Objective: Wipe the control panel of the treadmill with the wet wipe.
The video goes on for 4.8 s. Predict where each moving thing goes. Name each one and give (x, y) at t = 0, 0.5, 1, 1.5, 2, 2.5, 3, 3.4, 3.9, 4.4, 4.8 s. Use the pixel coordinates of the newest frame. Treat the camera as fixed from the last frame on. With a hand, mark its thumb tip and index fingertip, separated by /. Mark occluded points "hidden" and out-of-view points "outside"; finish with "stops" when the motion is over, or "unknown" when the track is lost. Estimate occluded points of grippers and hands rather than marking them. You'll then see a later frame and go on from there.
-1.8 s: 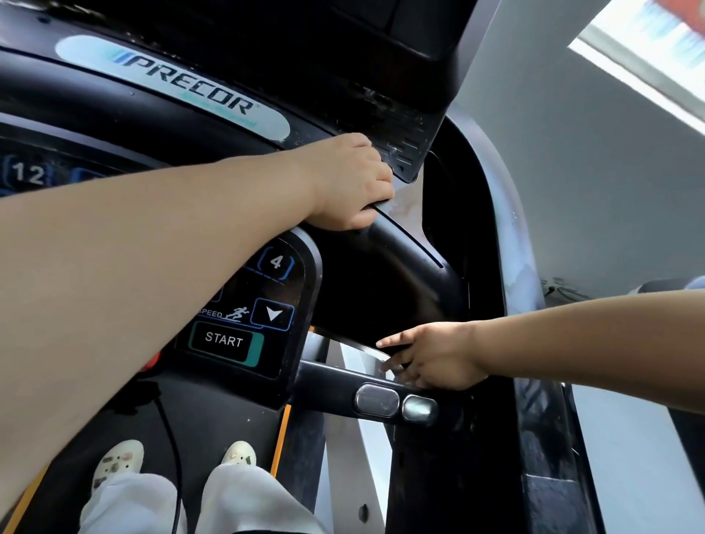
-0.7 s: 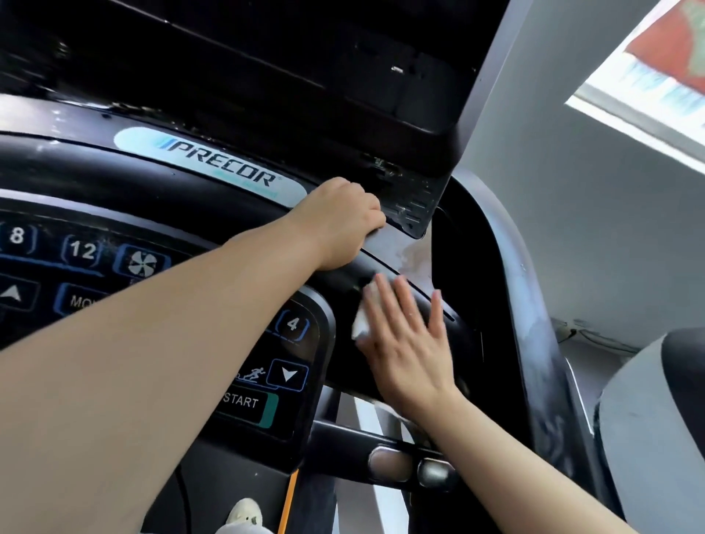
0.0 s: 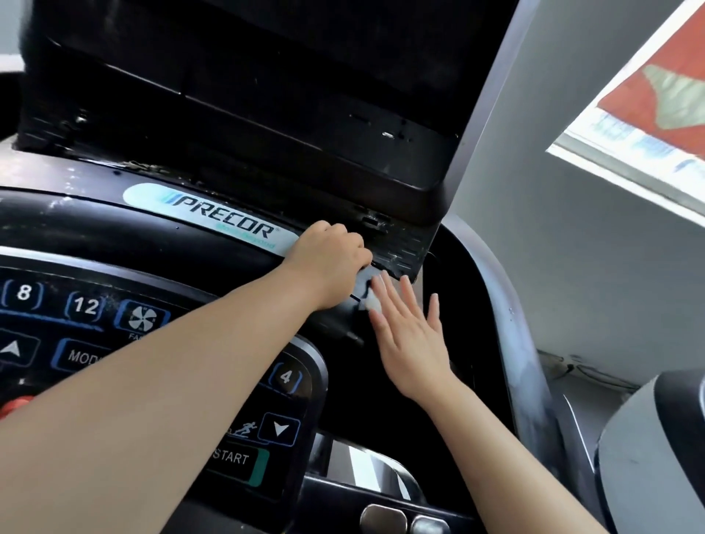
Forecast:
white wet wipe: (372, 299) (348, 301) (326, 303) (363, 315) (362, 284) (326, 321) (345, 339) (325, 340) (346, 418) (354, 422) (416, 418)
left hand: (359, 255)/(375, 250) (359, 255)/(355, 255) (335, 244)/(335, 260) (300, 283)/(342, 260) (270, 284)/(285, 276) (181, 310)/(259, 277) (172, 306)/(260, 289) (153, 292)/(256, 294) (194, 277)/(250, 297) (193, 281)/(252, 297) (250, 303)/(275, 302)
right hand: (371, 304)/(377, 269) (344, 294)/(353, 252) (342, 319)/(340, 281) (374, 318)/(373, 298) (361, 285)/(371, 258) (333, 319)/(344, 287) (352, 383)/(337, 328) (345, 381)/(316, 342) (371, 408)/(338, 384) (384, 413)/(350, 386) (424, 430)/(447, 390)

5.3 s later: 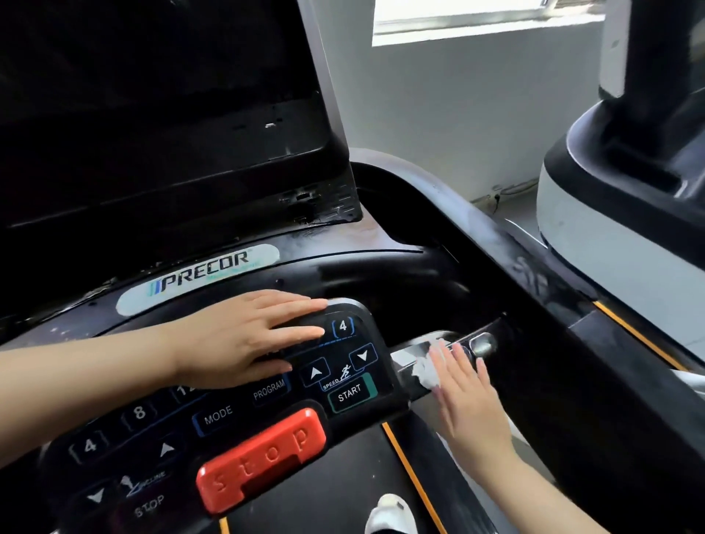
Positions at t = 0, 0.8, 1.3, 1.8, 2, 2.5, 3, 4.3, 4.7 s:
white wet wipe: (426, 371) (382, 336) (334, 293) (313, 299) (223, 330) (142, 367) (110, 376) outside outside
left hand: (298, 356)/(322, 322) (298, 350)/(321, 325) (289, 348)/(307, 318) (190, 369)/(214, 345) (182, 371)/(205, 344) (82, 465)/(119, 370) (54, 487)/(89, 370) (13, 524)/(25, 434) outside/(32, 463)
right hand: (434, 378)/(429, 348) (380, 346)/(365, 317) (337, 291)/(319, 294) (316, 313)/(305, 295) (230, 346)/(237, 324) (145, 384)/(170, 359) (85, 394)/(142, 373) outside/(92, 526) outside

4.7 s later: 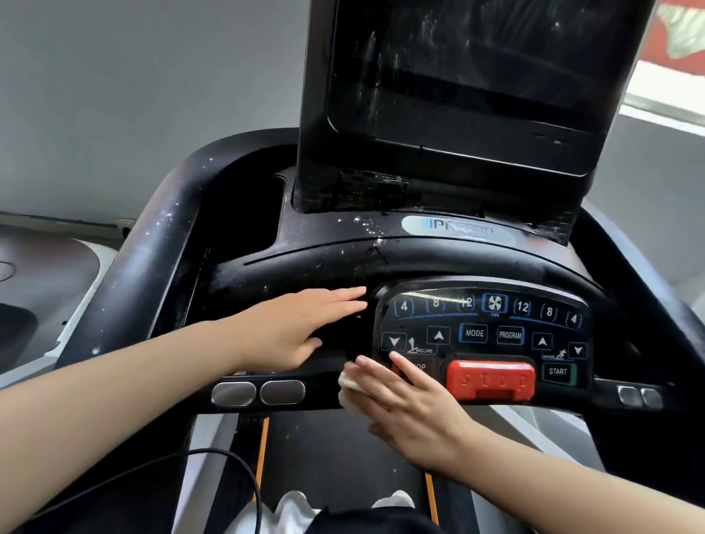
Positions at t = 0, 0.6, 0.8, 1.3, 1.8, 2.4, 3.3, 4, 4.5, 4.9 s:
white wet wipe: (349, 384) (406, 415) (367, 409) (380, 331) (410, 301) (450, 289) (383, 339) (398, 390) (428, 320) (397, 346)
left hand: (322, 336)/(371, 298) (298, 329)/(363, 316) (285, 328)/(356, 322) (312, 320)/(385, 300) (332, 306)/(387, 275) (339, 308)/(392, 280) (352, 347)/(376, 291) stops
right hand: (371, 418)/(347, 377) (427, 432)/(401, 396) (386, 431)/(364, 392) (379, 357)/(388, 303) (392, 325)/(427, 289) (425, 312)/(468, 272) (366, 382)/(391, 322) (406, 408)/(383, 363) (419, 315)/(445, 297) (379, 394)/(380, 352)

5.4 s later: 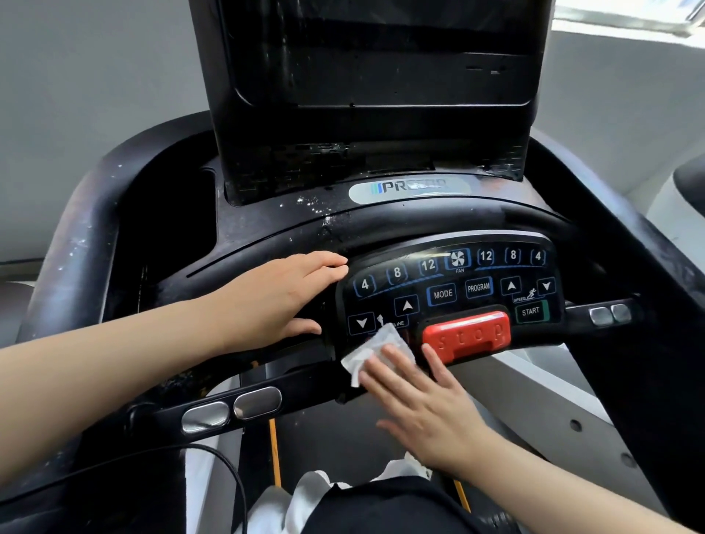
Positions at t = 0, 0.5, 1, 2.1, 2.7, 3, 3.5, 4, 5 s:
white wet wipe: (374, 352) (387, 364) (406, 374) (421, 314) (487, 324) (452, 331) (483, 307) (513, 314) (482, 352)
left hand: (313, 334)/(339, 268) (316, 340)/(349, 328) (312, 341)/(339, 339) (338, 320)/(351, 322) (339, 376)/(384, 344) (317, 397)/(388, 352) (316, 400)/(385, 351) (320, 396)/(387, 349) (314, 396)/(385, 349)
right hand: (376, 414)/(362, 364) (401, 395)/(377, 369) (445, 389)/(406, 367) (402, 355)/(414, 322) (455, 365)/(475, 322) (433, 378)/(443, 336) (470, 335)/(471, 310) (482, 342)/(504, 314) (449, 377)/(474, 341)

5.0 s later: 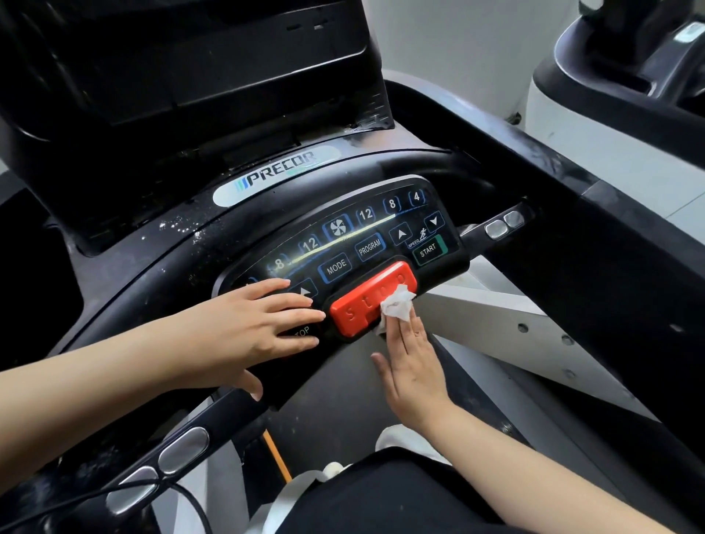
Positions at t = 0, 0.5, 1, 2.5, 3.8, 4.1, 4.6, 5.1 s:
white wet wipe: (397, 305) (333, 285) (344, 253) (403, 178) (418, 221) (384, 249) (435, 215) (424, 183)
left hand: (242, 418)/(302, 341) (253, 407)/(300, 335) (249, 373)/(272, 305) (229, 384)/(261, 240) (311, 313)/(339, 244) (307, 314)/(336, 253) (288, 320)/(324, 258) (333, 279)/(369, 209)
right hand: (373, 341)/(388, 298) (330, 327)/(329, 291) (322, 310)/(335, 265) (368, 217)/(395, 174) (416, 250)/(399, 226) (390, 263)/(374, 267) (435, 241)/(428, 215) (397, 224)/(404, 181)

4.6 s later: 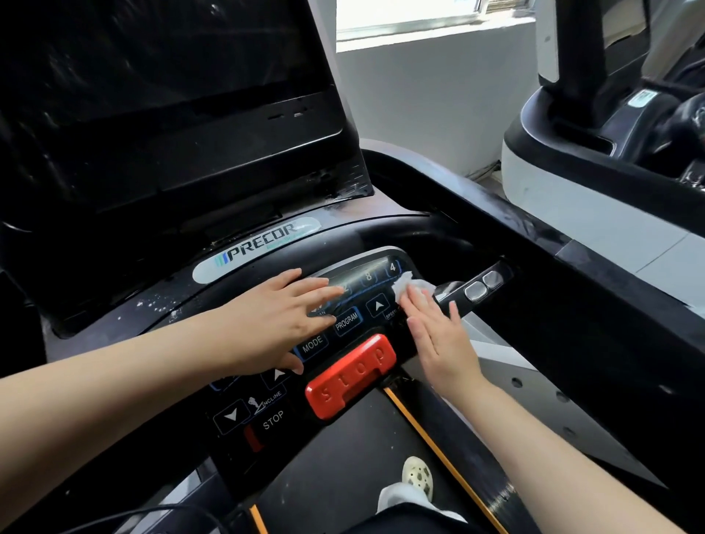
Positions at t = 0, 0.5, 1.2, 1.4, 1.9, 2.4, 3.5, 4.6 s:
white wet wipe: (410, 287) (397, 259) (382, 275) (410, 306) (406, 325) (450, 304) (395, 265) (256, 292)
left hand: (262, 403)/(301, 332) (310, 356)/(345, 283) (312, 357)/(345, 284) (312, 359)/(345, 285) (310, 363)/(340, 284) (313, 360)/(345, 285) (309, 350)/(343, 281) (230, 374)/(221, 330)
right hand: (410, 316)/(404, 286) (371, 300)/(379, 254) (372, 318)/(377, 276) (395, 351)/(398, 309) (399, 365)/(395, 326) (425, 317)/(448, 298) (365, 302)/(381, 264) (278, 307)/(236, 303)

